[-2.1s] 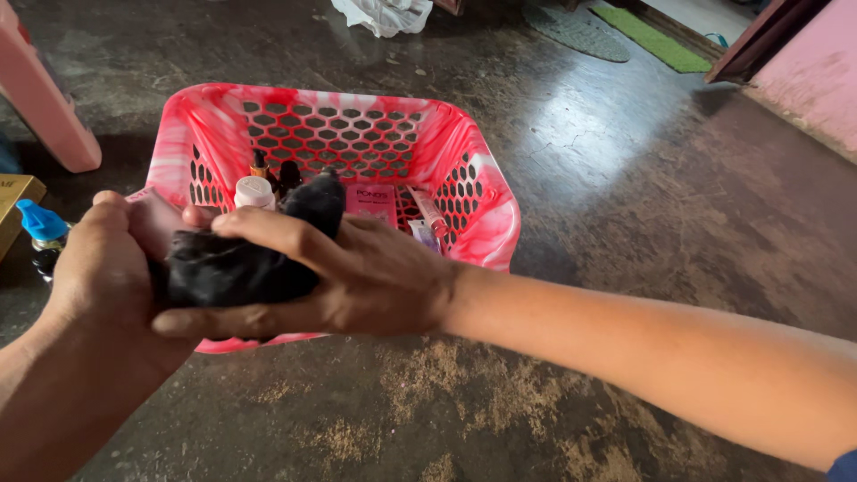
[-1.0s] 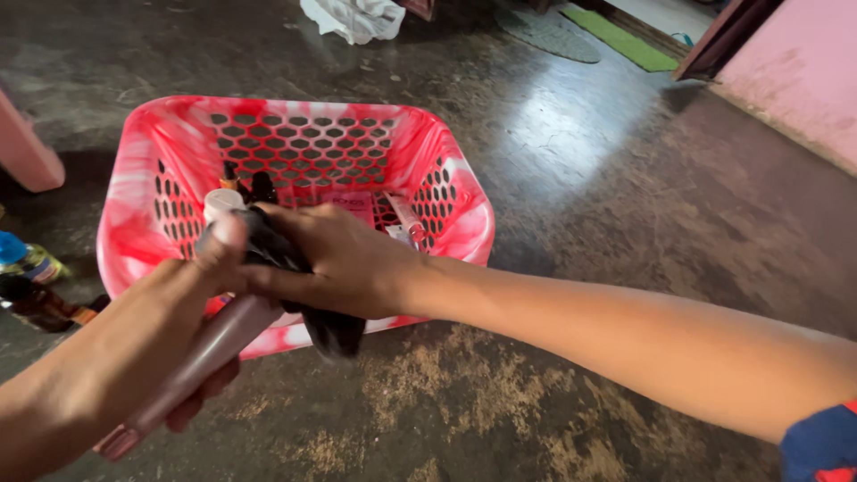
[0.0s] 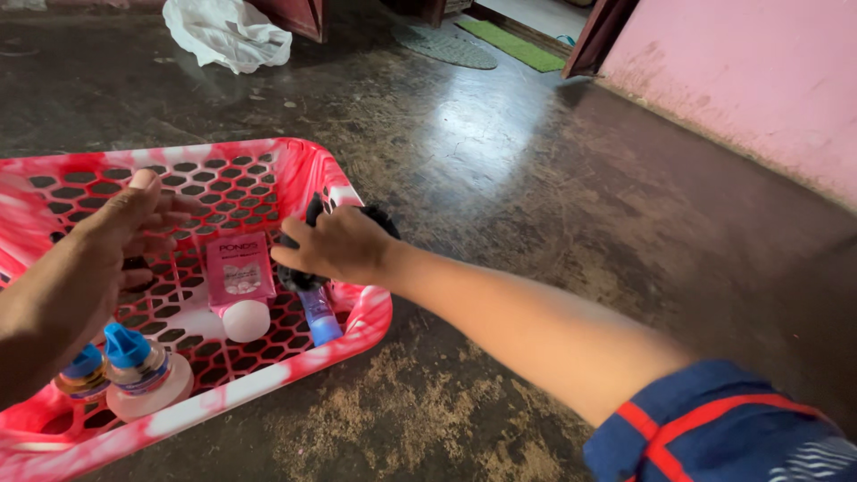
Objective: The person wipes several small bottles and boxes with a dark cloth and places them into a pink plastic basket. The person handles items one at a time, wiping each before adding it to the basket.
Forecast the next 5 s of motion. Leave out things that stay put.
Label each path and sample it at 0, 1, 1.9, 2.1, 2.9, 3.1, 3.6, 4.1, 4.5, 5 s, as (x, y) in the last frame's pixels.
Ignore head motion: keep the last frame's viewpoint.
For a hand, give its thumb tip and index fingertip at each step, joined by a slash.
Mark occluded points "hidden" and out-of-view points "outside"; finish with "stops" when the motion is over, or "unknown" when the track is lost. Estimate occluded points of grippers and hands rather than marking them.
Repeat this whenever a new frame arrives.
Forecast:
dark cloth: (315, 254) (240, 279) outside outside outside outside outside outside (87, 421) (20, 320)
left hand: (146, 175)/(198, 215) outside/(8, 315) outside outside outside outside outside outside outside/(3, 342) (5, 354)/(35, 353)
right hand: (305, 253)/(290, 252) (284, 283)/(215, 264) outside outside outside outside outside outside outside/(13, 376) outside/(5, 307)

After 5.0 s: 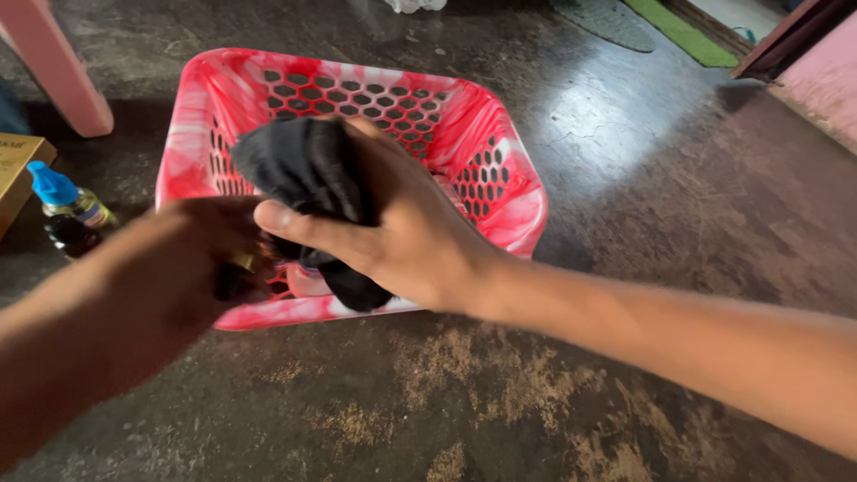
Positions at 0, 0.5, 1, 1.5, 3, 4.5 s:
dark cloth: (315, 194) (416, 185) (458, 205) (494, 208) (123, 231) (294, 171)
glass dropper with gold collar: (245, 262) (321, 209) (402, 204) (449, 201) (459, 191) (459, 191)
left hand: (246, 222)/(262, 228) (353, 172)/(344, 197) (373, 144)/(385, 176) (351, 152)/(362, 183) outside (167, 99)/(281, 114)
right hand: (278, 238)/(297, 181) (411, 194)/(422, 124) (466, 179)/(451, 178) (454, 240)/(456, 239) (149, 253)/(98, 217) (264, 105)/(248, 133)

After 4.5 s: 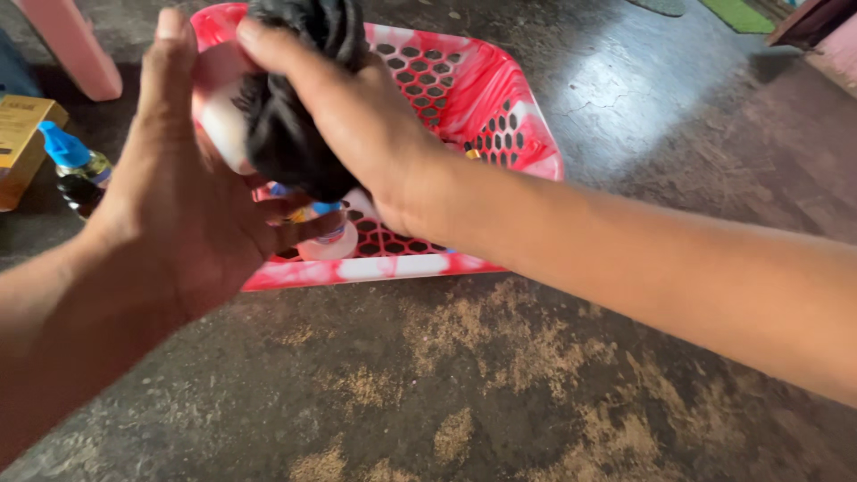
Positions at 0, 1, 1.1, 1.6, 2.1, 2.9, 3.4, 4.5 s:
dark cloth: (297, 114) (337, 177) (350, 171) (422, 87) (361, 145) (326, 140) (228, 117) (80, 241)
round jar with pink lid: (225, 107) (284, 157) (291, 142) (374, 110) (359, 174) (318, 183) hidden (320, 161)
left hand: (162, 20)/(285, 55) (309, 224)/(246, 8) (299, 184)/(261, 3) (306, 142)/(324, 55) (235, 179)/(253, 127) (253, 182)/(270, 113) (180, 193)/(192, 114) outside
right hand: (264, 35)/(250, 72) (296, 92)/(256, 150) (324, 82)/(294, 158) (390, 104)/(398, 96) (364, 178)/(360, 117) (329, 169)/(334, 118) (225, 146)/(205, 62) (119, 250)/(28, 225)

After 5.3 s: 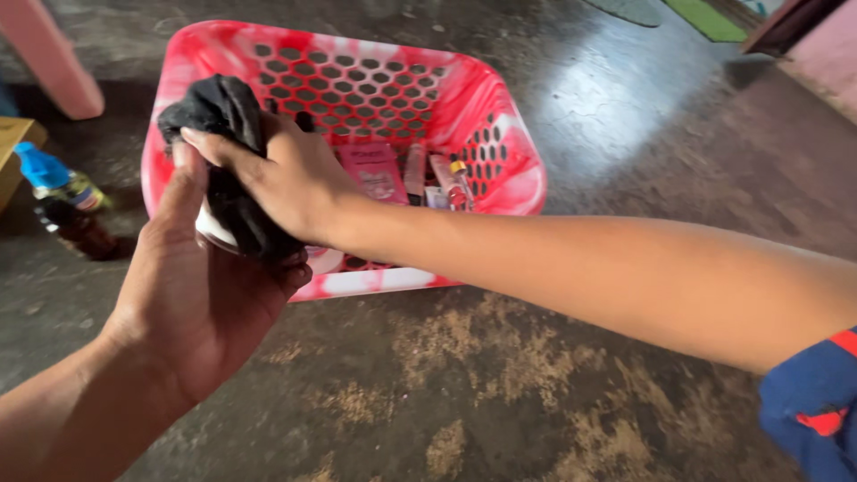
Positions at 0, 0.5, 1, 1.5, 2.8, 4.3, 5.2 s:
dark cloth: (234, 161) (260, 165) (309, 110) (344, 233) (328, 183) (305, 204) (25, 284)
white jar with blue label: (218, 228) (265, 208) (311, 189) (258, 191) (335, 247) (304, 250) (304, 250)
small clear bottle with blue cap: (314, 222) (314, 222) (314, 222) (314, 222) (326, 201) (301, 234) hidden
left hand: (182, 159)/(262, 162) (196, 103)/(262, 117) (227, 136)/(282, 159) (225, 167)/(244, 181) (323, 241)/(306, 240) (247, 236)/(258, 188) outside
right hand: (203, 146)/(213, 147) (265, 178)/(275, 78) (291, 109)/(303, 79) (361, 254)/(324, 199) (344, 178)/(333, 153) (327, 210)/(294, 169) (61, 253)/outside

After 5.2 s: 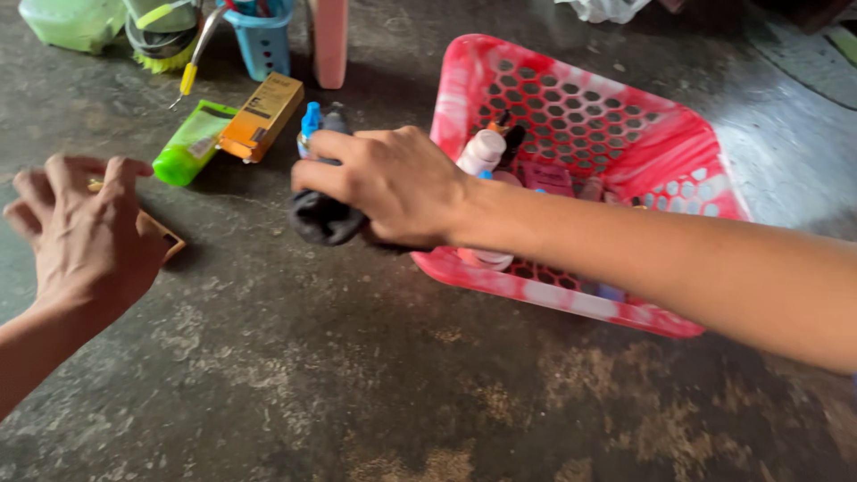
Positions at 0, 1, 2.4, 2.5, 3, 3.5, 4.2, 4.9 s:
dark cloth: (328, 214) (360, 212) (547, 185) (544, 187) (476, 167) (526, 257) (564, 280) (584, 368)
gold lotion bottle: (150, 228) (296, 272) hidden hidden (465, 330) (411, 187) (485, 193) (571, 317)
left hand: (142, 232)/(146, 171) (306, 286)/(299, 284) (461, 148)/(504, 175) (469, 152)/(518, 180) (469, 185)/(510, 216) (393, 122)/(417, 143) (454, 129)/(504, 174) (533, 340)/(527, 290)
right hand: (352, 198)/(308, 184) (353, 215)/(331, 175) (473, 323)/(471, 235) (482, 307)/(490, 221) (465, 197)/(472, 148) (523, 297)/(515, 288) (564, 307)/(564, 303) (579, 328)/(545, 291)

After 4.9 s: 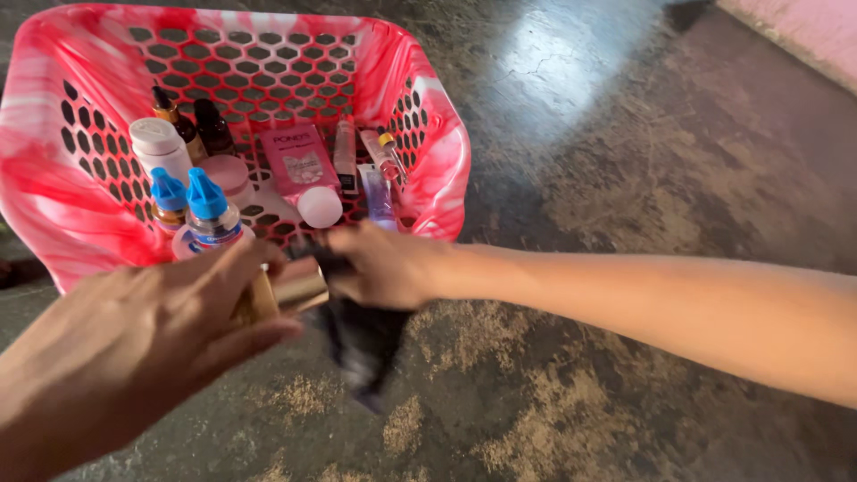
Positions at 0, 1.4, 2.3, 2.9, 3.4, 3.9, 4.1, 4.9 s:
dark cloth: (359, 321) (436, 345) (436, 345) (436, 345) (436, 345) (436, 345) (417, 341) (58, 230)
gold lotion bottle: (268, 295) (382, 138) (381, 180) (365, 181) (376, 186) stops
left hand: (258, 332)/(246, 278) (273, 281)/(289, 223) (265, 288)/(295, 241) (267, 285)/(292, 241) (258, 272)/(292, 232) (258, 275)/(285, 248) (262, 282)/(287, 249) (38, 311)/(44, 236)
right hand: (340, 285)/(300, 261) (372, 144)/(386, 106) (380, 186)/(361, 163) (374, 223)/(356, 170) (368, 274)/(335, 248) (487, 349)/(408, 348) (448, 338)/(401, 349) (176, 243)/(69, 216)

